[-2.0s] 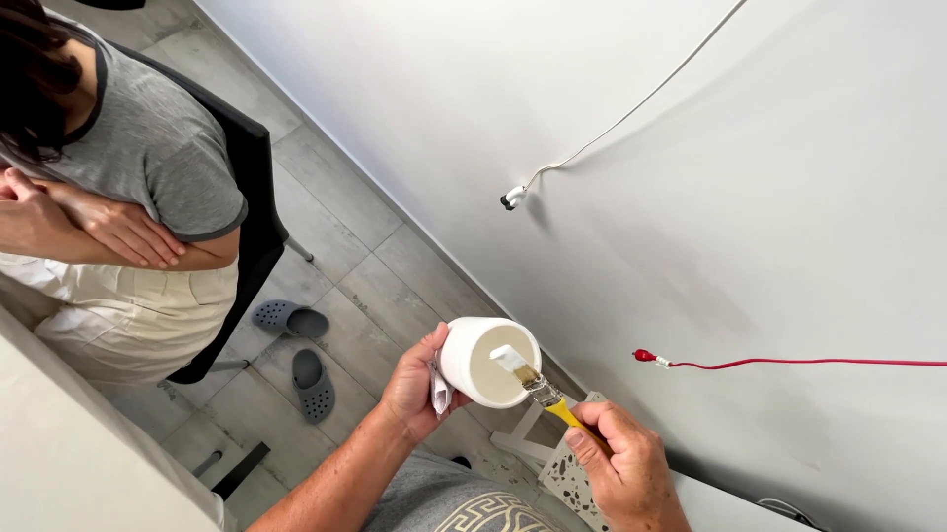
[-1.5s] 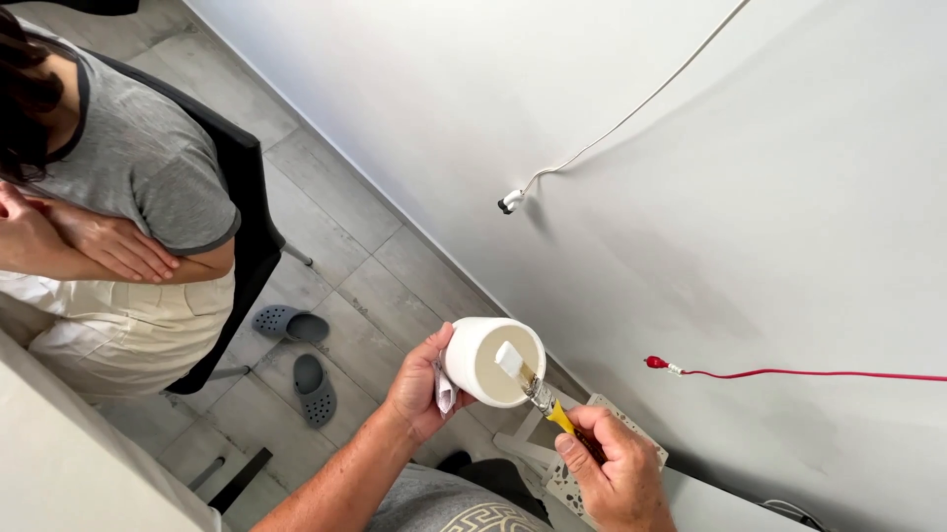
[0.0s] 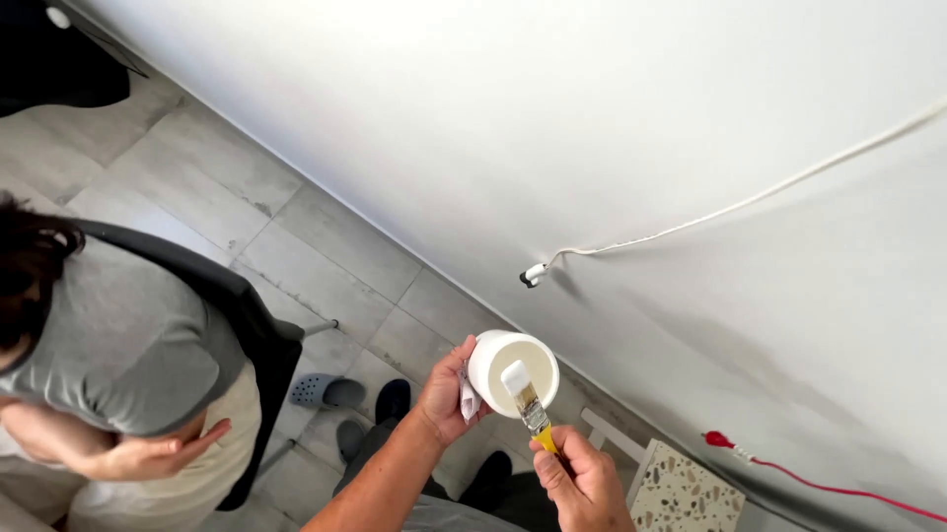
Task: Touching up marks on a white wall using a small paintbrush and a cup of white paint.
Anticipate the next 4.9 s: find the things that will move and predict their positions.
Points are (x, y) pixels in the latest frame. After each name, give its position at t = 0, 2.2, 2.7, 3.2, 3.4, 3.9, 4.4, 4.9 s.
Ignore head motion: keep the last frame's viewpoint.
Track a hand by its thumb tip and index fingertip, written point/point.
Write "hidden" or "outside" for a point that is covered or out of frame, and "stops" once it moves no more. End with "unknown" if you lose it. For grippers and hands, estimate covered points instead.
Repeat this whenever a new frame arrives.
white plastic paint cup: (512, 374) hidden hidden (336, 453) (342, 447) (337, 438) stops
yellow-handled paintbrush: (539, 424) (387, 196) (505, 279) (414, 199) (492, 251) (407, 193) (490, 240) (441, 213)
right hand: (541, 453)/(532, 454) (381, 201)/(372, 207) (501, 283)/(484, 284) (404, 207)/(395, 210) (487, 254)/(476, 257) (402, 189)/(390, 193) (484, 243)/(475, 248) (429, 212)/(426, 215)

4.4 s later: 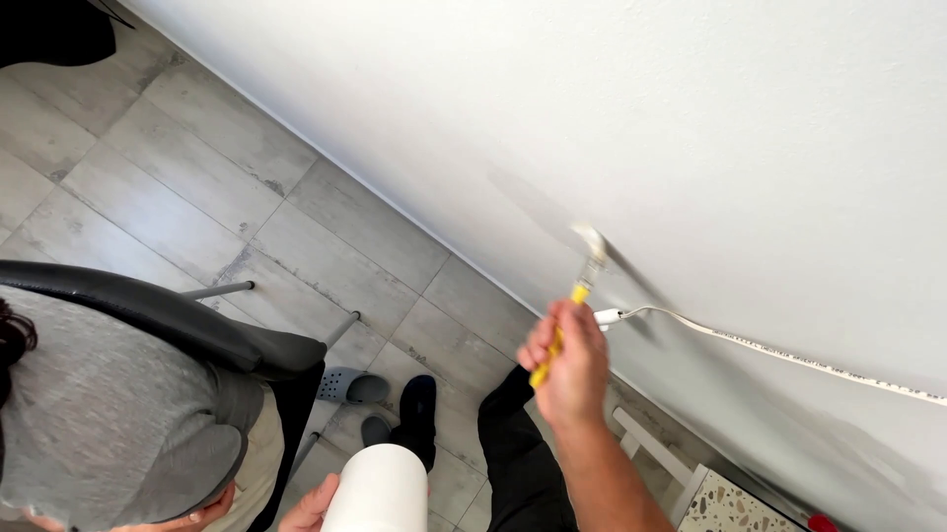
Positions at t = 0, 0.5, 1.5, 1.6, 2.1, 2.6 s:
yellow-handled paintbrush: (573, 304) (510, 265) (537, 300) (493, 270) (538, 298) (507, 281)
right hand: (564, 307)/(554, 314) (494, 261)/(491, 267) (526, 296)/(519, 303) (479, 271)/(470, 274) (520, 301)/(519, 308) (493, 276)/(487, 283)

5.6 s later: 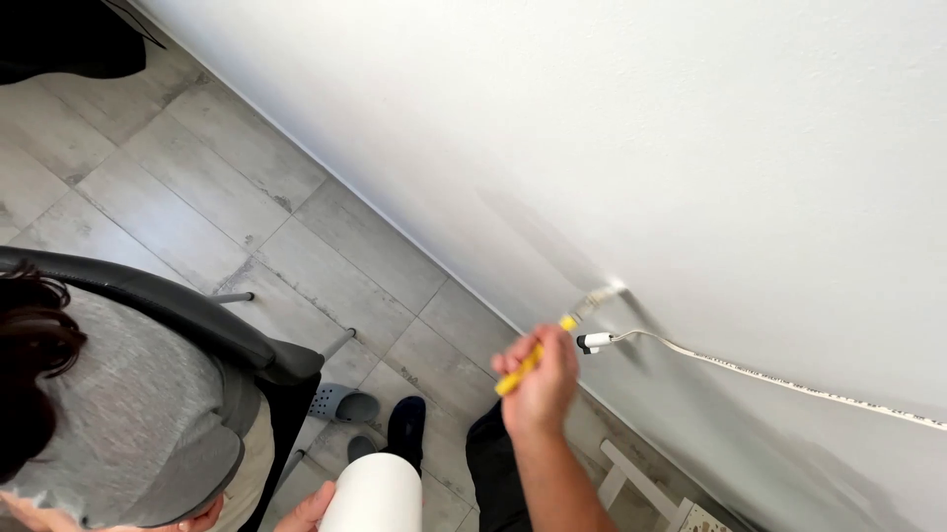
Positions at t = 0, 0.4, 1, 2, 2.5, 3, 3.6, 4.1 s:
white plastic paint cup: (374, 495) (369, 502) (443, 508) outside outside outside outside outside
yellow-handled paintbrush: (556, 334) (427, 234) (614, 496) outside outside outside outside outside
left hand: (328, 476)/(367, 498) (319, 485)/(353, 502) (398, 455)/(452, 469) outside outside outside outside outside
right hand: (546, 329)/(536, 338) (424, 239)/(413, 250) outside/(612, 497) outside outside outside outside outside

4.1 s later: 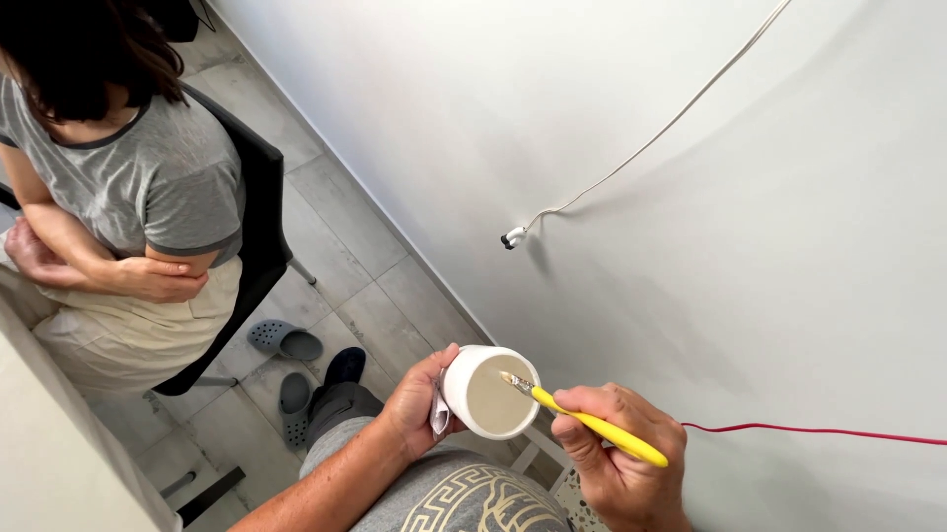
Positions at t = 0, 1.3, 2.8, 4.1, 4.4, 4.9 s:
white plastic paint cup: (490, 392) (464, 345) (428, 281) (392, 184) (389, 206) (414, 262)
yellow-handled paintbrush: (564, 408) (558, 328) (505, 277) (503, 36) (442, 37) (386, 46)
folded white paper tissue: (440, 412) (414, 366) (377, 299) (349, 215) (357, 242) (396, 300)
left hand: (455, 347)/(476, 357) (427, 302)/(449, 315) (392, 240)/(415, 257) (346, 156)/(372, 176) (340, 189)/(363, 196) (362, 264)/(390, 253)
right hand: (560, 420)/(561, 400) (597, 309)/(578, 318) (534, 256)/(518, 271) (491, 16)/(502, 39) (424, 38)/(450, 45) (388, 60)/(402, 40)

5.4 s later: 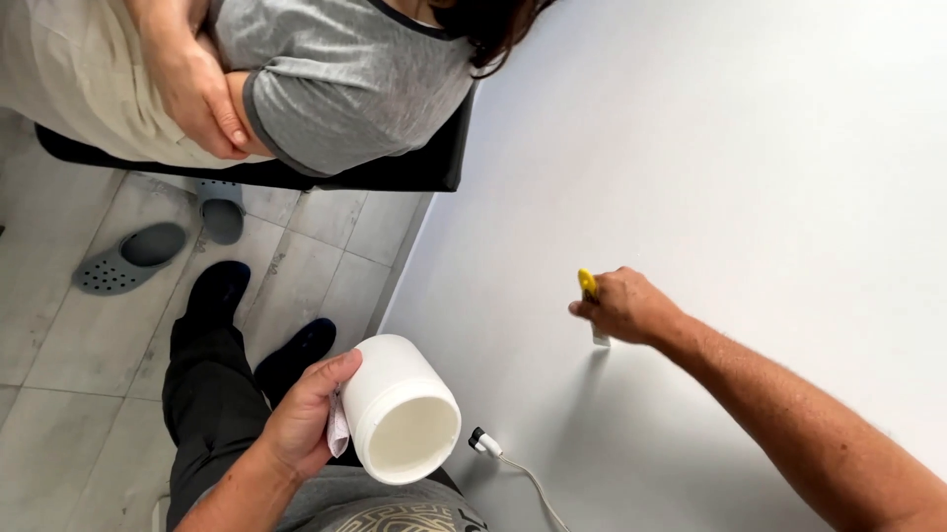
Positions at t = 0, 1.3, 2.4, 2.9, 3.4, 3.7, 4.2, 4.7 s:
white plastic paint cup: (400, 409) (382, 411) (391, 403) (394, 400) (393, 404) (393, 405) (385, 415) (379, 416)
yellow-handled paintbrush: (593, 306) (632, 187) (591, 272) (619, 221) (567, 296) (555, 298) (601, 200) (539, 322)
folded white paper tissue: (337, 429) (321, 431) (329, 422) (332, 418) (330, 424) (331, 425) (321, 436) (313, 438)
left hand: (356, 353)/(390, 359) (336, 358)/(371, 365) (345, 349)/(380, 359) (349, 347)/(384, 359) (347, 351)/(381, 364) (347, 353)/(380, 366) (339, 363)/(373, 373) (331, 364)/(367, 374)
right hand: (574, 301)/(614, 314) (633, 198)/(649, 199) (607, 272)/(609, 270) (604, 224)/(613, 230) (585, 293)/(581, 290) (542, 300)/(569, 305) (615, 203)/(617, 202) (529, 327)/(558, 333)

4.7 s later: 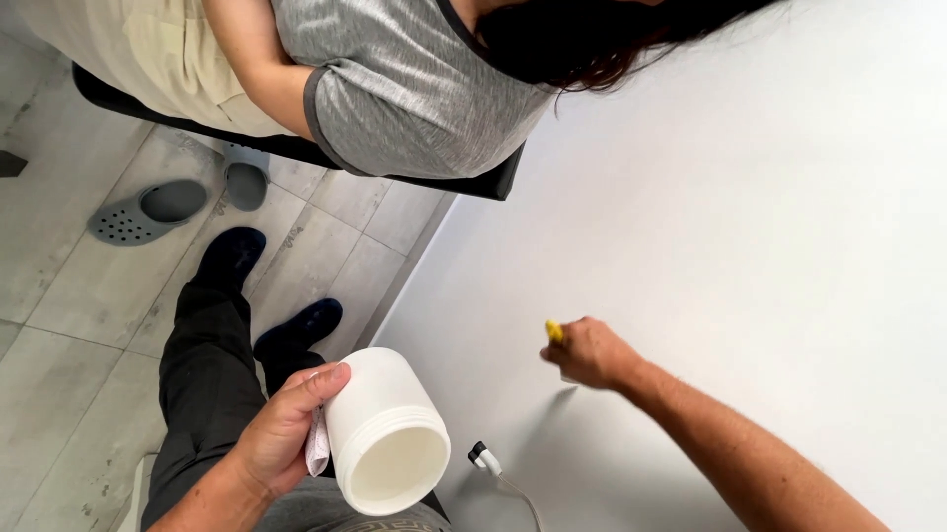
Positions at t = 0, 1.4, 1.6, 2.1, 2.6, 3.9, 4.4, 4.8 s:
white plastic paint cup: (388, 430) (372, 437) (375, 435) (378, 434) (380, 435) (384, 449) (327, 444) (246, 467)
yellow-handled paintbrush: (559, 346) (667, 225) (626, 302) (676, 254) (588, 368) (625, 316) (549, 412) outside
folded white paper tissue: (317, 445) (299, 452) (303, 448) (305, 448) (306, 448) (309, 470) (236, 458) (132, 478)
left hand: (346, 368)/(380, 382) (330, 374)/(364, 387) (333, 371)/(368, 384) (337, 370)/(373, 382) (338, 369)/(376, 381) (340, 383)/(378, 393) (298, 363)/(343, 392) (229, 372)/(266, 408)
right hand: (548, 349)/(577, 361) (674, 235)/(678, 235) (635, 305)/(635, 305) (660, 258)/(665, 268) (591, 372)/(617, 375) (607, 310)/(627, 325) (550, 387)/(544, 408) (507, 525)/outside

